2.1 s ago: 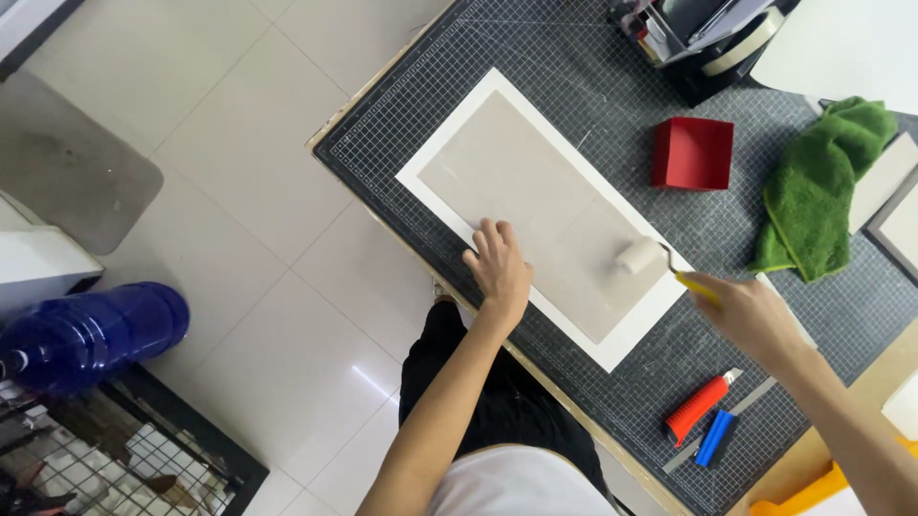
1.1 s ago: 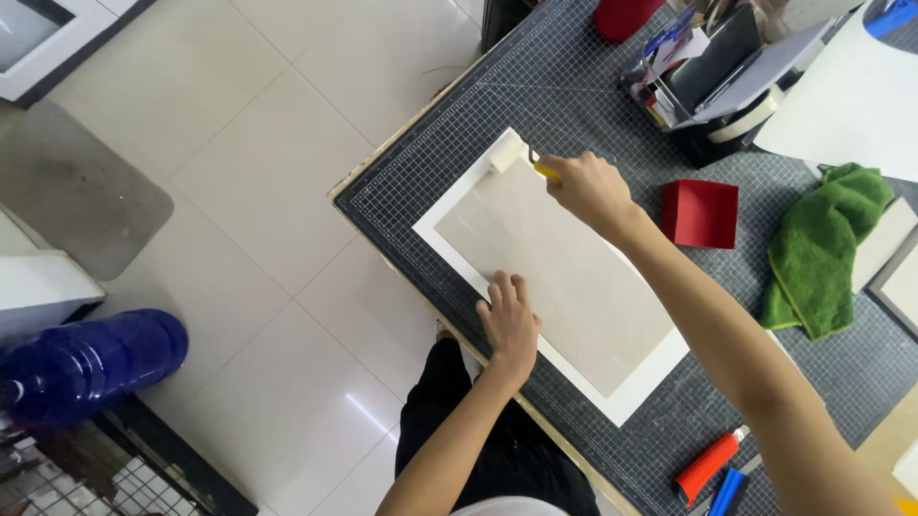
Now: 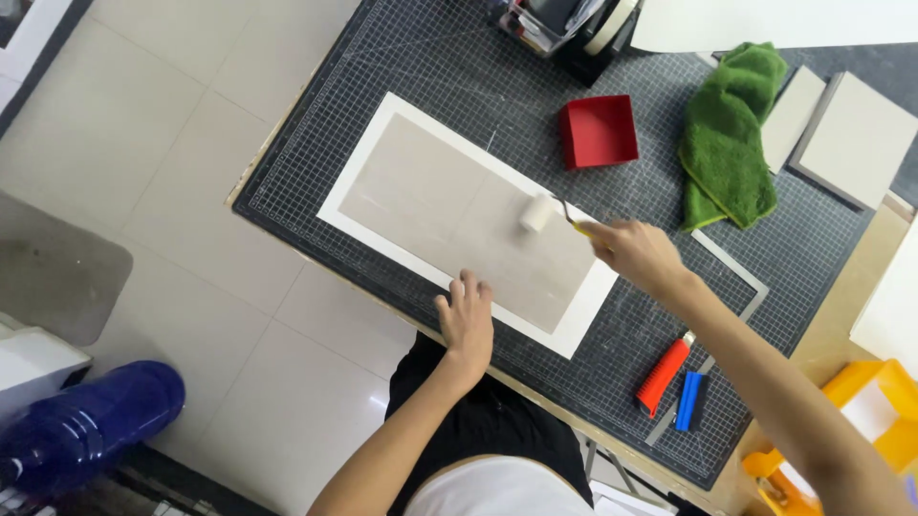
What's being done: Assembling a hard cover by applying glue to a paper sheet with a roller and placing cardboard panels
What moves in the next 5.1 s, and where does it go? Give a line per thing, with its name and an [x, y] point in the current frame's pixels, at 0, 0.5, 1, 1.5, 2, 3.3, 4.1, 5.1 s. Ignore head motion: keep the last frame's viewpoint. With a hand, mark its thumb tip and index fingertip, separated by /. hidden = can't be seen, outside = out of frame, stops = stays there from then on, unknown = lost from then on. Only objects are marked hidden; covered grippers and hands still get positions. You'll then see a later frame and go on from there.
small paint roller with yellow handle: [565, 218] [615, 246] [584, 279] [554, 335] [565, 333] [568, 250] [548, 239] [393, 212]
left hand: [480, 307]/[482, 291] [475, 306]/[483, 292] [471, 300]/[480, 292] [465, 302]/[472, 293] [465, 302]/[472, 293] [462, 304]/[475, 289] [373, 256]/[404, 240] [303, 259]/[304, 236]
right hand: [602, 247]/[584, 232] [644, 273]/[625, 252] [566, 318]/[578, 300] [546, 358]/[553, 341] [552, 360]/[560, 345] [553, 290]/[561, 273] [536, 268]/[545, 258] [421, 244]/[406, 223]

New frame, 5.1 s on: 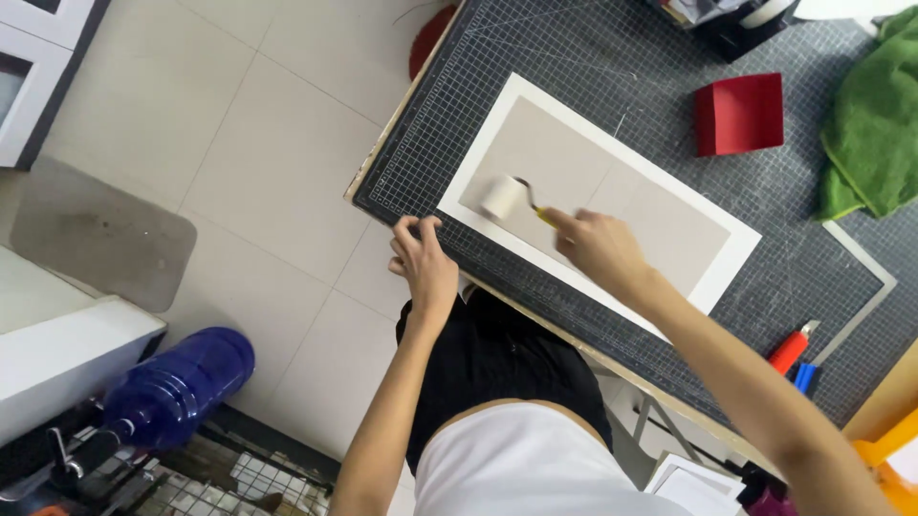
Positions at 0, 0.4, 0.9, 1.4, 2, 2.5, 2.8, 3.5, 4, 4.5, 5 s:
small paint roller with yellow handle: [529, 205] [528, 201] [635, 268] [524, 172] [657, 241] [544, 149] [515, 164] [474, 222] [581, 125] [616, 161] [725, 229]
left hand: [435, 251]/[439, 230] [479, 257]/[493, 233] [483, 248]/[496, 230] [477, 237]/[487, 223] [481, 234]/[492, 219] [465, 228]/[484, 221] [394, 189]/[419, 169] [365, 159]/[393, 147] [448, 224]/[476, 207] [566, 268]/[582, 256] [575, 285]/[602, 270]
right hand: [559, 239]/[542, 216] [554, 232]/[538, 212] [665, 307]/[648, 280] [561, 202]/[545, 180] [692, 269]/[671, 244] [532, 198]/[547, 169] [486, 214]/[507, 186] [449, 257]/[470, 235] [597, 164]/[596, 134] [648, 189]/[633, 170] [762, 257]/[744, 236]

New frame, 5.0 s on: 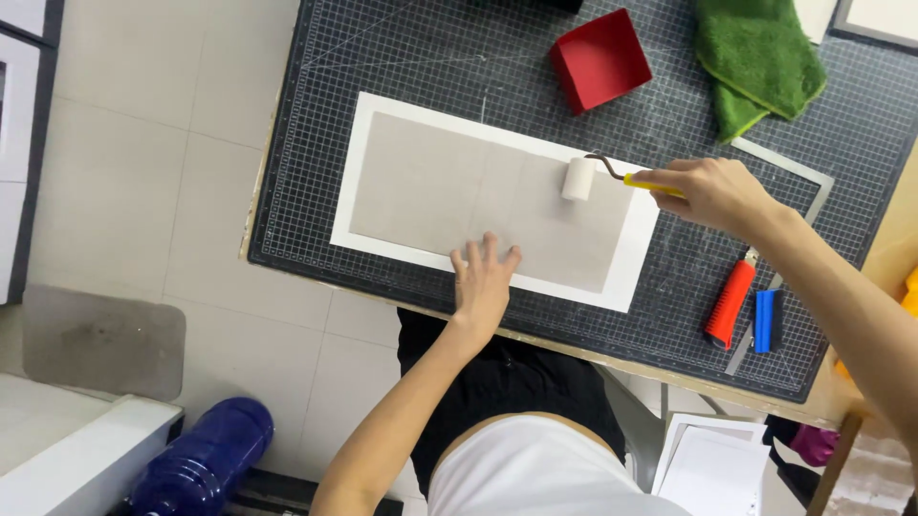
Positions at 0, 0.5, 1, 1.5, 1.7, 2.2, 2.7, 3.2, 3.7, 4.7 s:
small paint roller with yellow handle: [612, 176] [697, 201] [611, 289] [608, 298] [638, 312] [578, 275] [596, 270] [614, 266] [456, 177] [764, 224]
left hand: [488, 275]/[511, 251] [486, 279]/[514, 253] [498, 270]/[514, 254] [495, 271]/[512, 255] [490, 257]/[518, 248] [519, 177]/[529, 184] [517, 185]/[534, 182] [494, 167]/[530, 170] [362, 287]/[372, 251] [392, 278]/[409, 245]
right hand: [657, 193]/[632, 177] [724, 234]/[712, 211] [611, 311]/[616, 293] [597, 340]/[604, 317] [641, 357]/[646, 329] [612, 300]/[593, 274] [489, 257]/[482, 252] [645, 291]/[627, 266] [483, 191]/[467, 182] [751, 274]/[766, 253]

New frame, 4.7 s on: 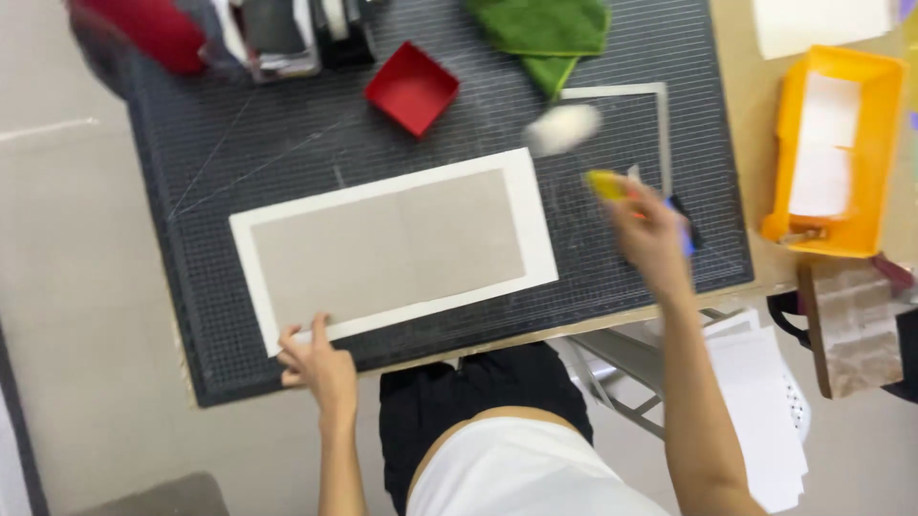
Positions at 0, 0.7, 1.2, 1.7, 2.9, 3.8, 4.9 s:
square grey cardboard panel: [321, 264] [321, 264] [321, 264] [326, 266] [357, 262] [335, 244] [346, 259]
left hand: [328, 356]/[329, 321] [287, 328]/[277, 309] [255, 323]/[256, 283] [249, 296]/[267, 270] [293, 269]/[295, 260] [247, 280]/[246, 255] [267, 333]/[278, 297]
right hand: [602, 207]/[605, 183] [582, 222]/[579, 203] [542, 221]/[539, 199] [538, 225]/[535, 202] [424, 280]/[415, 256] [378, 245]/[377, 224] [391, 247]/[403, 251]

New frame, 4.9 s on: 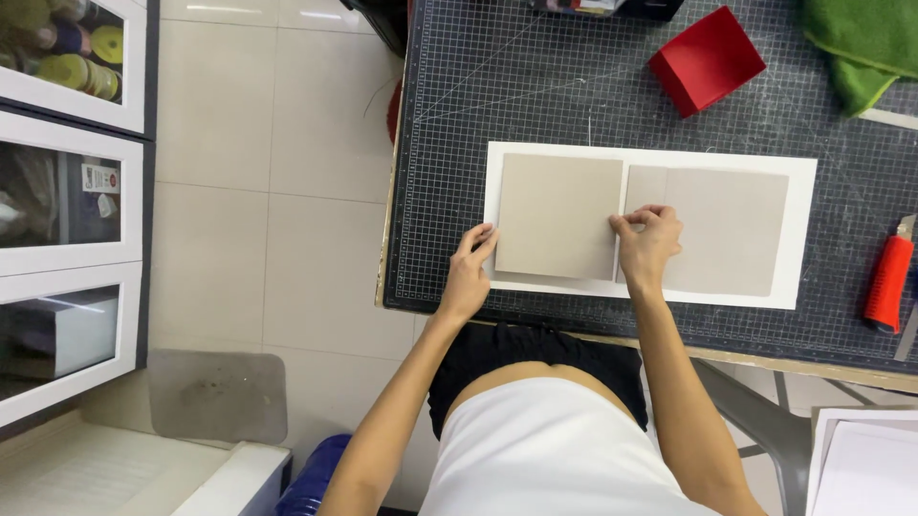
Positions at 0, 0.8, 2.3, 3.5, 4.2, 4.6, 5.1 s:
left hand: [476, 263]/[499, 232] [475, 267]/[501, 234] [470, 272]/[500, 236] [507, 266]/[505, 225] [508, 235]/[510, 183] [506, 232]/[510, 177] [505, 242]/[511, 176]
right hand: [614, 218]/[625, 226] [610, 220]/[622, 227] [606, 219]/[621, 229] [607, 228]/[617, 211] [617, 229]/[619, 170] [612, 231]/[623, 165] [611, 247]/[623, 166]

